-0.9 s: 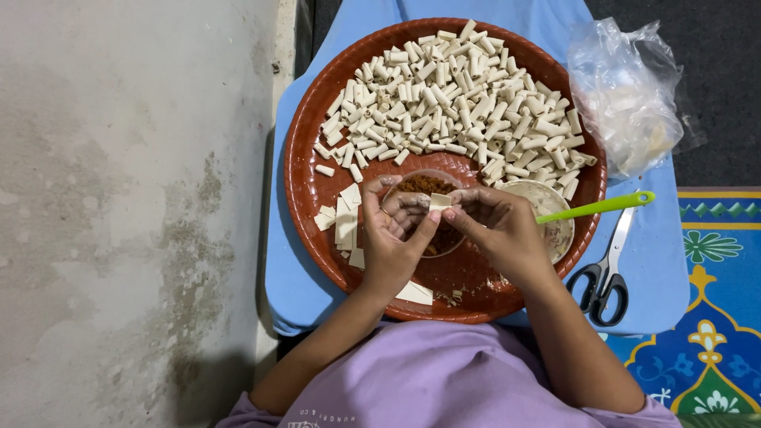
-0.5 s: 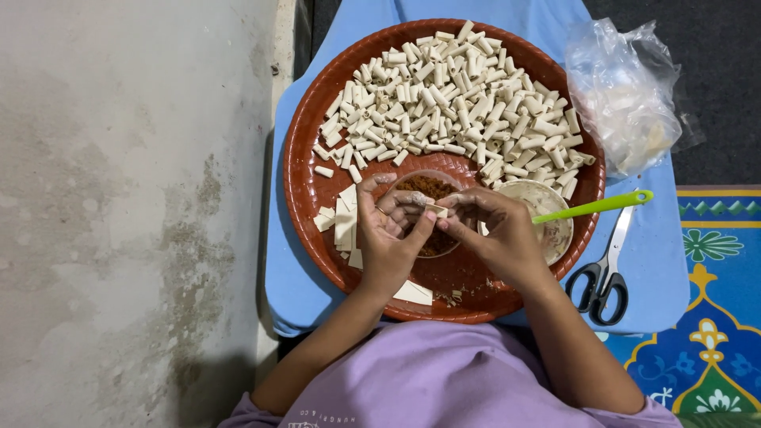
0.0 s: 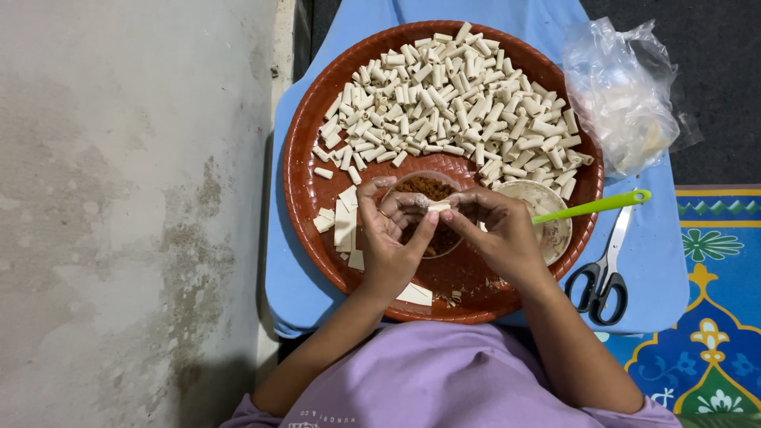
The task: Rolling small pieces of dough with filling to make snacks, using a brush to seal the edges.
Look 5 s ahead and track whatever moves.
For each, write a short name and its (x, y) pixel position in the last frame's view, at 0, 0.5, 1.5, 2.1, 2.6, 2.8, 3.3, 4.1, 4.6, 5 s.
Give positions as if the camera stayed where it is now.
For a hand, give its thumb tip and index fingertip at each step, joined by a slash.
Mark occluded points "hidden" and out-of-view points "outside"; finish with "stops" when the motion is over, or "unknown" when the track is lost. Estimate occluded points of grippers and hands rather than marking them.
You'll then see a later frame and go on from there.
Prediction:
left hand: (434, 214)/(389, 179) (432, 213)/(384, 178) (428, 210)/(383, 178) (428, 208)/(386, 174) (426, 208)/(389, 173) (424, 207)/(389, 173) (419, 202)/(388, 173) (377, 263)/(375, 236) (378, 278)/(376, 246) (378, 284)/(375, 271)
right hand: (447, 218)/(449, 207) (446, 219)/(449, 206) (446, 221)/(449, 208) (446, 214)/(445, 213) (449, 213)/(442, 211) (455, 215)/(444, 217) (469, 212)/(457, 222) (477, 207)/(473, 201) (477, 204)/(476, 195) (432, 213)/(429, 173)

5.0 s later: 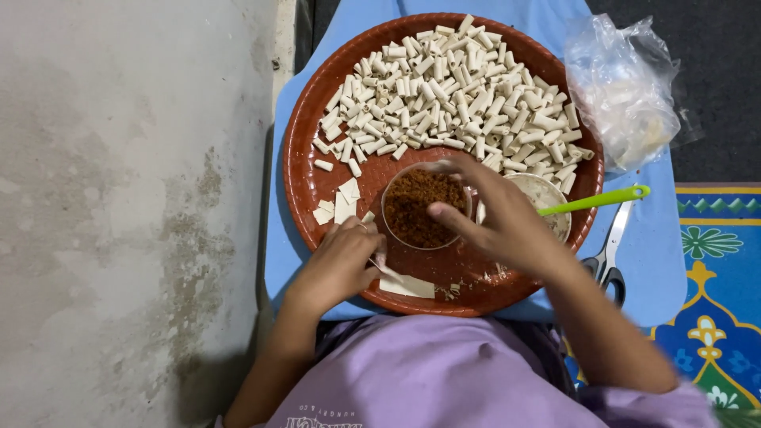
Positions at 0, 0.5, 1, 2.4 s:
flat rectangular dough wrapper: (386, 270) (414, 216) (408, 164) (385, 147)
left hand: (378, 278)/(375, 264) (407, 231)/(410, 225) (410, 207)/(401, 154) (386, 198)/(374, 143)
right hand: (432, 206)/(430, 165) outside (459, 204)/(425, 155) (502, 12)/outside

